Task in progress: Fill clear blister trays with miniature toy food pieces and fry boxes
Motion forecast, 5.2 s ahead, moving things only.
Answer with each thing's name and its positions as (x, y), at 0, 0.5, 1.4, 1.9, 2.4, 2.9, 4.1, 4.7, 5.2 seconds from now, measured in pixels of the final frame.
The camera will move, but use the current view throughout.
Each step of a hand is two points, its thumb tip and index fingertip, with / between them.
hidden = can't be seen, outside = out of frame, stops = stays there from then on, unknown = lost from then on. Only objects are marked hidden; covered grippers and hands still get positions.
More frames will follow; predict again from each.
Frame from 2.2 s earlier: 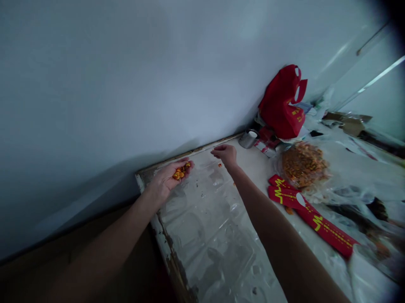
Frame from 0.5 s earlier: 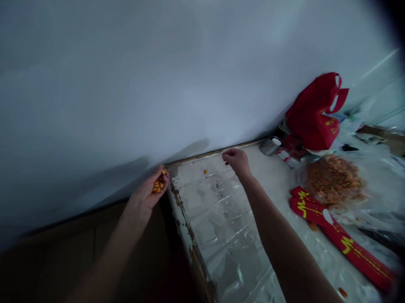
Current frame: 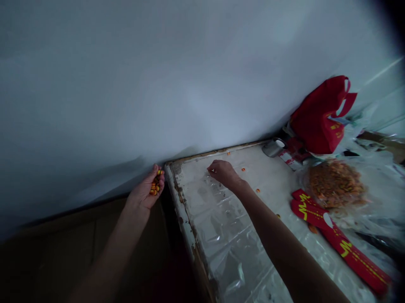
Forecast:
handful of miniature orange toy burgers: (156, 183) (157, 186) (188, 189) (181, 183) (181, 191) (191, 207) (199, 229) (226, 276) (212, 242)
left hand: (158, 168)/(159, 169) (163, 172)/(160, 169) (201, 176)/(194, 163) (176, 165)/(184, 166) (174, 173)/(188, 173) (186, 187)/(199, 187) (204, 207)/(214, 207) (235, 246)/(245, 254) (219, 221)/(229, 221)
right hand: (213, 171)/(209, 173) (202, 159)/(202, 158) (198, 170)/(196, 170) (213, 178)/(211, 180) (212, 180)/(212, 182) (202, 195)/(199, 194) (225, 206)/(230, 203) (252, 254)/(247, 249) (243, 245)/(238, 245)

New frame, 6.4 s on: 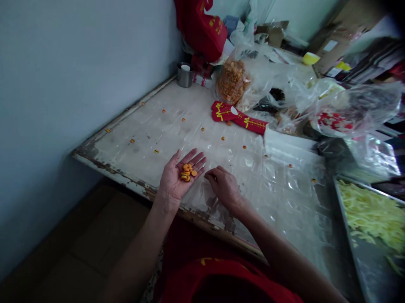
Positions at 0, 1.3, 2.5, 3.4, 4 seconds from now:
handful of miniature orange toy burgers: (187, 172) (222, 173) (238, 179) (268, 196) (289, 207)
left hand: (182, 151)/(196, 150) (217, 160)/(222, 159) (240, 168)/(241, 168) (313, 207)/(303, 196) (291, 189)/(298, 194)
right hand: (208, 175)/(205, 177) (238, 188)/(232, 188) (268, 202)/(262, 201) (318, 213)/(314, 207) (292, 219)/(296, 218)

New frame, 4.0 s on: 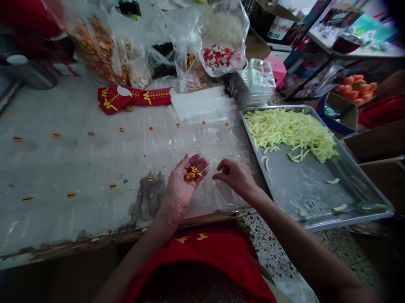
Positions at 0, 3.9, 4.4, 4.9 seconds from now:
handful of miniature toy fried eggs: hidden hidden (137, 57) (200, 128)
left hand: (188, 156)/(198, 156) (140, 42)/(138, 45) (146, 56)/(146, 59) (216, 123)/(206, 131)

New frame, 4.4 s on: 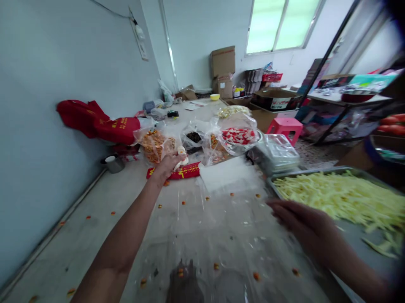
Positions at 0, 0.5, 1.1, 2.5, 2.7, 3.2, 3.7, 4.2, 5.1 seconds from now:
handful of miniature toy fried eggs: (181, 157) (235, 221) (225, 227) (211, 201) (201, 199) (201, 212) (208, 219) (195, 213) (184, 211)
miniature toy fried egg: hidden (246, 207) (267, 194) (255, 184) stops
left hand: (187, 156)/(186, 155) (252, 219)/(242, 220) (232, 218)/(233, 225) (217, 194)/(215, 192) (208, 192)/(204, 189) (208, 204)/(207, 201) (217, 208)/(215, 208) (200, 203)/(199, 204) (186, 202)/(187, 200)
right hand: (273, 211)/(266, 206) (247, 214)/(242, 210) (267, 197)/(267, 192) (218, 194)/(220, 196) (224, 191)/(223, 190) (224, 206)/(219, 203) (217, 208)/(220, 206) (222, 190)/(227, 189) (190, 196)/(192, 195)

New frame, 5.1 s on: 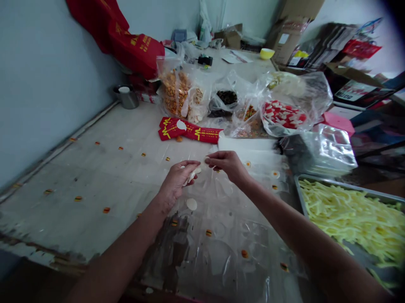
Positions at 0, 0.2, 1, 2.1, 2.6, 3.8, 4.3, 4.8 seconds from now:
handful of miniature toy fried eggs: (193, 173) (171, 173) (134, 201) (128, 169) (118, 159) (80, 162) (60, 165) (40, 172)
left hand: (200, 165)/(199, 164) (180, 166)/(177, 161) (142, 191)/(137, 192) (138, 161)/(136, 162) (125, 155)/(125, 152) (86, 158)/(81, 149) (70, 153)/(72, 154) unknown
right hand: (205, 160)/(206, 161) (203, 155)/(202, 158) (188, 209)/(191, 202) (136, 159)/(142, 159) (138, 143)/(147, 143) (94, 148)/(101, 149) (100, 137)/(93, 138) (67, 133)/(69, 130)

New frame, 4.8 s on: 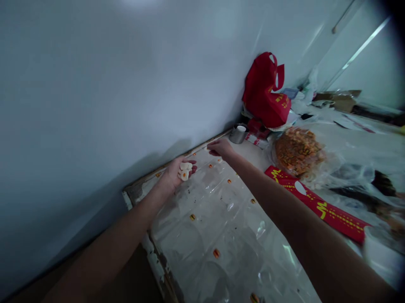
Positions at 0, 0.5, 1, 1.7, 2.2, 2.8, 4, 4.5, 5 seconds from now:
handful of miniature toy fried eggs: (186, 176) (174, 176) (161, 198) (134, 197) (158, 199) (148, 197) (170, 217) (184, 221) (199, 228)
right hand: (205, 150)/(208, 148) (193, 149)/(198, 154) (176, 186)/(175, 184) (175, 170)/(171, 172) (173, 185)/(172, 184) (184, 185)/(186, 182) (218, 208)/(221, 200) (203, 206)/(212, 212) (238, 227)/(234, 223)

